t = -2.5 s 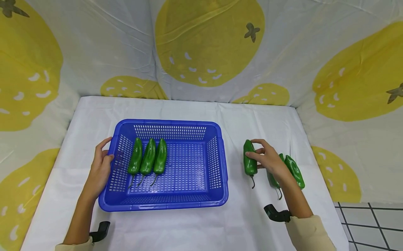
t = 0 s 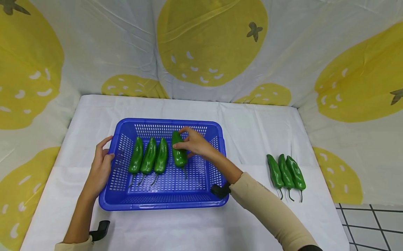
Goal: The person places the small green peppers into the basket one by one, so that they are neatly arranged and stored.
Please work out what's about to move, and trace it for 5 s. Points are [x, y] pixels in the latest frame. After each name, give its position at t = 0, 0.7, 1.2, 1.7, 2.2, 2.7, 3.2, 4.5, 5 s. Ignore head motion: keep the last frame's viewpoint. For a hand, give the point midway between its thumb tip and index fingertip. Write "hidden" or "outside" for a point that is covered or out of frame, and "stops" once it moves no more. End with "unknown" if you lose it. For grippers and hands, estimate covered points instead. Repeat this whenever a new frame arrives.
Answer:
short dark green pepper: [179, 150] [175, 153] [172, 156] stops
right hand: [179, 140] [176, 145] [174, 147] [178, 141] [194, 133] [244, 137] [270, 152] [281, 165] [279, 162]

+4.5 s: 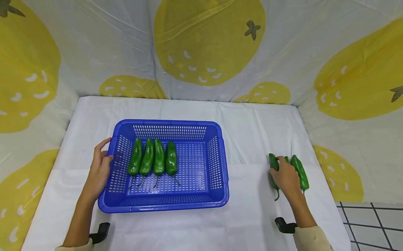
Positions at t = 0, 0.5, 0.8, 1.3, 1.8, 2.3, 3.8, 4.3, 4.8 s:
slender green pepper: [274, 170] [274, 168] [269, 165] [261, 156] [250, 148] [233, 140] [189, 148] [185, 151] [182, 153]
right hand: [280, 164] [279, 161] [274, 157] [265, 148] [254, 139] [237, 132] [189, 140] [185, 144] [183, 147]

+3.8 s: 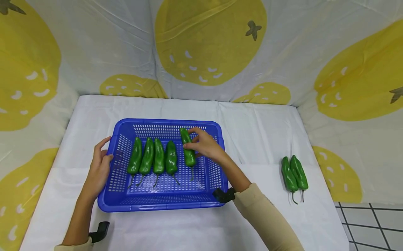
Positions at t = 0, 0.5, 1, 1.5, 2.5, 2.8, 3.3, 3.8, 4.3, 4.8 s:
slender green pepper: [188, 148] [185, 150] [182, 152] [180, 154] [185, 154] stops
right hand: [189, 140] [185, 143] [183, 147] [183, 148] [192, 143] [196, 139] [220, 133] [261, 147] [284, 162] [291, 165]

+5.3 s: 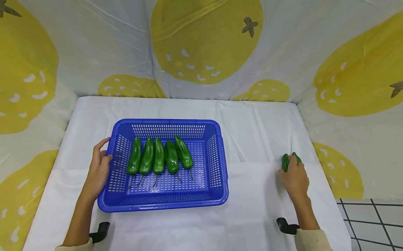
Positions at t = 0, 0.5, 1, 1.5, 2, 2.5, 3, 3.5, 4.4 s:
curved green pepper: [286, 167] [287, 167] [286, 168] [277, 162] [266, 154] [255, 145] [240, 140] [224, 136] [203, 142]
right hand: [292, 165] [295, 166] [294, 160] [284, 153] [271, 144] [261, 135] [245, 129] [228, 126] [204, 131]

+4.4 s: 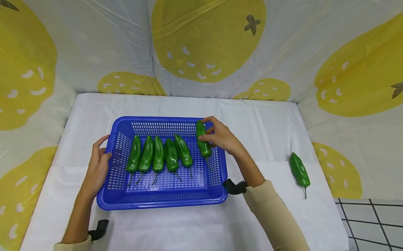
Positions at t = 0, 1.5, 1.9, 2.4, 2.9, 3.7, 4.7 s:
curved green pepper: [203, 140] [194, 154] [194, 156] [198, 154] stops
right hand: [204, 130] [193, 144] [193, 139] [198, 134] [214, 128] [285, 145] [309, 166]

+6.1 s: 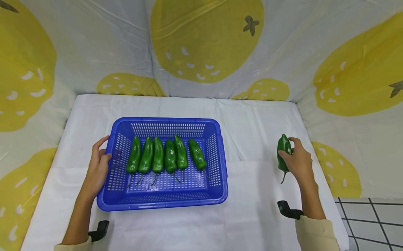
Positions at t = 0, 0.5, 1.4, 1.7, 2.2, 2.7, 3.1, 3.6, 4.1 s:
plump green pepper: [284, 153] [268, 145] [241, 137] [230, 135] [212, 137] [199, 143] [193, 148] [189, 151] [192, 154]
right hand: [291, 144] [274, 135] [244, 126] [233, 124] [213, 128] [199, 134] [193, 139] [189, 144] [195, 136]

